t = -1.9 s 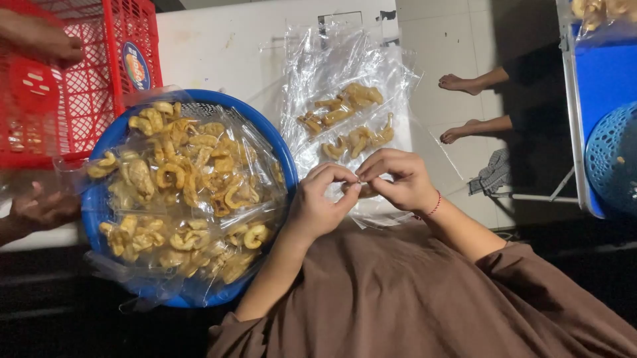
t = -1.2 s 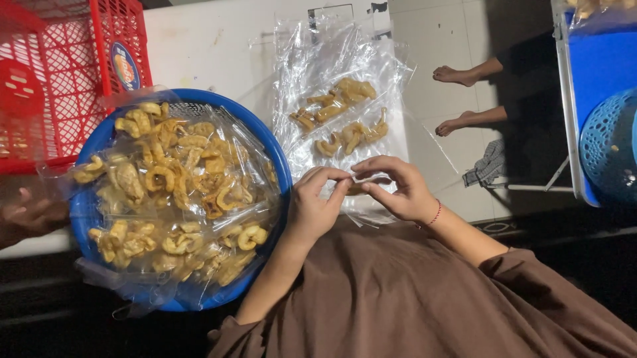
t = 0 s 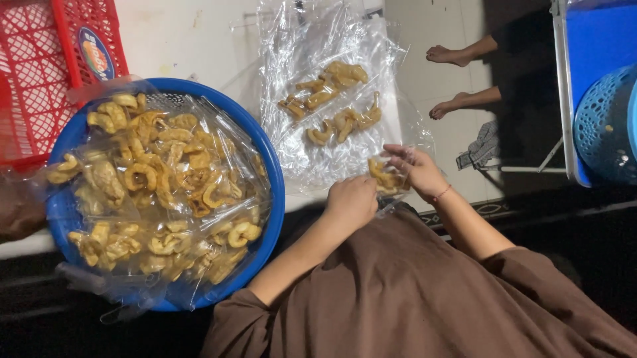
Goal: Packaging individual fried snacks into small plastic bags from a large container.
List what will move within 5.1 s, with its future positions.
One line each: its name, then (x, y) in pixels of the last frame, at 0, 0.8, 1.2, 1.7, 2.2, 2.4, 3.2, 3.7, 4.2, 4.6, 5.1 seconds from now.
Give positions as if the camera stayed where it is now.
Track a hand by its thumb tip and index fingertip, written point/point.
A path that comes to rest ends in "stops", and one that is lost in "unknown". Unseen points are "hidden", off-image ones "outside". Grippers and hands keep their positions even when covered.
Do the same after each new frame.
small clear bag of fried snacks: (388, 177) (335, 163) (326, 166) (337, 163) stops
small clear bag of fried snacks: (237, 234) (237, 234) (237, 234) (240, 222) (237, 180) (223, 176) (341, 180) (350, 169) (339, 183) (346, 179) (349, 179)
left hand: (374, 197)/(370, 192) (368, 202)/(364, 200) (367, 215)/(362, 198) (247, 220)/(241, 207) (205, 194)/(195, 199) (201, 182)/(193, 193) (348, 189)/(332, 167) (339, 182)/(338, 150) (326, 162)/(328, 159) (336, 164)/(340, 158) (342, 170)/(340, 165)
right hand: (389, 159)/(384, 145) (339, 151)/(343, 140) (336, 158)/(335, 147) (371, 186)/(369, 175) (415, 205)/(421, 211) (384, 191)/(390, 199) (337, 217)/(328, 159) (354, 169)/(340, 146) (353, 166)/(356, 124) (357, 158)/(352, 150) (358, 168)/(354, 165)

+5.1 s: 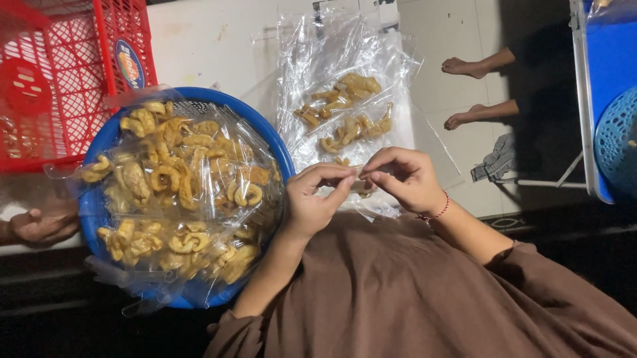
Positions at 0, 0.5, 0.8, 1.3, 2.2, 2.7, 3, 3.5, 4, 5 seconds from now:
left hand: (353, 176)/(351, 171) (350, 178)/(352, 176) (352, 180)/(351, 176) (345, 170)/(349, 168) (350, 176)/(348, 175) (346, 175)/(349, 173) (347, 178)/(352, 179) (353, 177)/(350, 172) (356, 177)/(359, 176) (339, 173)/(343, 171)

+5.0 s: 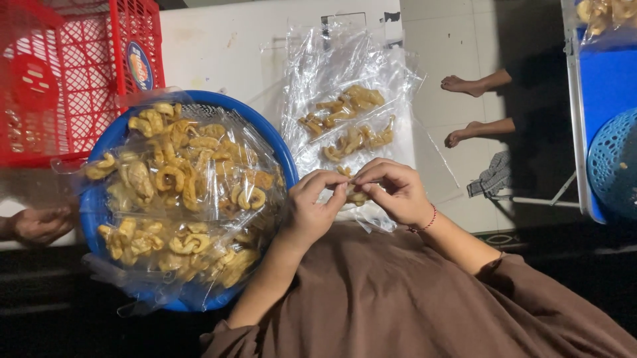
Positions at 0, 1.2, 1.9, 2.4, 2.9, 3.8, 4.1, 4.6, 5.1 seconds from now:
small clear bag of fried snacks: (356, 196) (358, 210) (358, 215) (356, 204) (358, 207) (358, 207) (359, 202) (358, 208) (356, 203)
left hand: (344, 181)/(348, 179) (346, 186)/(349, 186) (347, 190)/(350, 189) (347, 190)/(348, 184) (346, 186)/(347, 185) (349, 187)/(350, 187) (357, 194)/(356, 185) (347, 185)/(347, 185) (345, 188)/(344, 187)

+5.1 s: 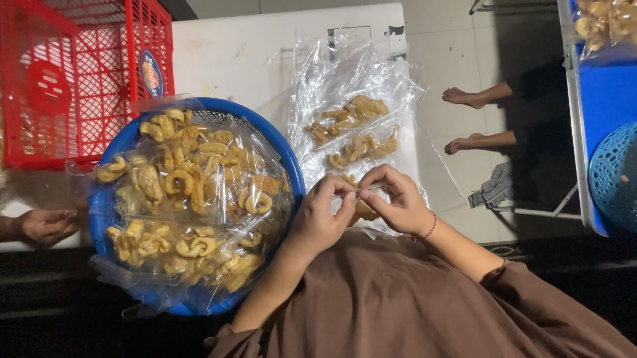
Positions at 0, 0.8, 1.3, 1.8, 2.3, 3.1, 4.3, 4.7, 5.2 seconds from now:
small clear bag of fried snacks: (362, 208) (362, 207) (362, 212) (362, 198) (366, 198) (419, 221) (365, 181) stops
small clear bag of fried snacks: (259, 196) (259, 196) (259, 196) (259, 196) (259, 196) (259, 196) (258, 195) (247, 191) (325, 192)
left hand: (351, 194)/(350, 192) (351, 194)/(354, 191) (353, 195)/(354, 195) (353, 191)/(353, 185) (352, 183)/(341, 177) (387, 222)/(384, 218) (238, 196)/(209, 185) (220, 186)/(211, 192) (323, 196)/(316, 219)
right hand: (361, 192)/(362, 186) (364, 192)/(362, 184) (361, 191)/(359, 193) (363, 187)/(360, 180) (370, 195)/(364, 180) (434, 211)/(429, 201) (396, 207)/(396, 190) (408, 229)/(412, 226) (382, 234)/(370, 200)

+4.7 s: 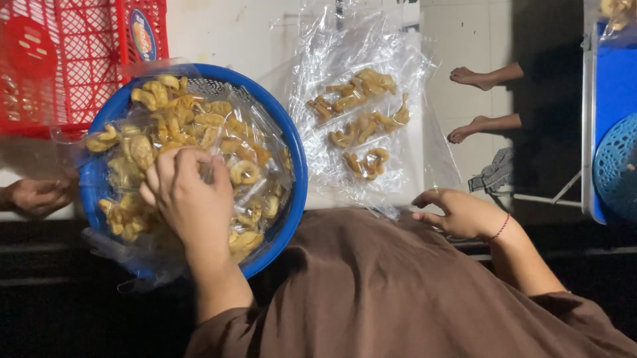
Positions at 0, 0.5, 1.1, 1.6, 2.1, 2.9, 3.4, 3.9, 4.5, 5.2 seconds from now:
small clear bag of fried snacks: (246, 167) (329, 170) (357, 194) (368, 195) (368, 186) (369, 184) (369, 176) (370, 179) (373, 181) (369, 187)
left hand: (217, 161)/(208, 166) (327, 174)/(319, 199) (361, 174)/(336, 135) (362, 169)/(365, 162) (364, 171)/(361, 162) (360, 178)/(365, 176) (357, 170)/(362, 166) (363, 172)/(365, 168) (359, 171)/(367, 174) (361, 180)/(364, 175)
right hand: (411, 212)/(415, 209) (387, 217)/(376, 181) (374, 185)/(364, 179) (379, 175)/(377, 159) (377, 172)/(378, 165) (380, 181)/(380, 175) (377, 170)/(379, 164) (377, 176)/(379, 174) (383, 169)/(382, 170) (374, 182)/(371, 185)

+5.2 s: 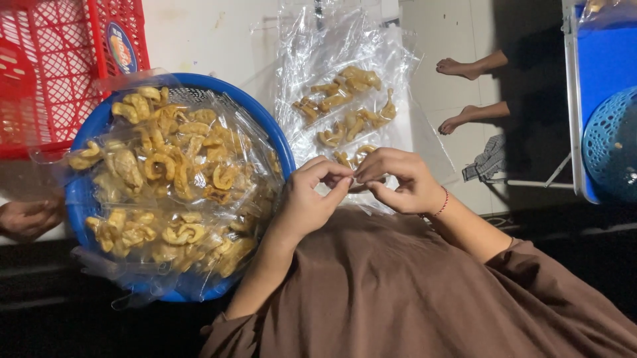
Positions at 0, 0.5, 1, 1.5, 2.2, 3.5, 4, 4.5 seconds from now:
right hand: (362, 179)/(359, 182) (362, 168)/(359, 168) (367, 167)/(366, 173) (363, 167)/(363, 168) (357, 166)/(355, 164) (360, 169)/(361, 166) (365, 172)/(359, 177) (362, 168)/(363, 174)

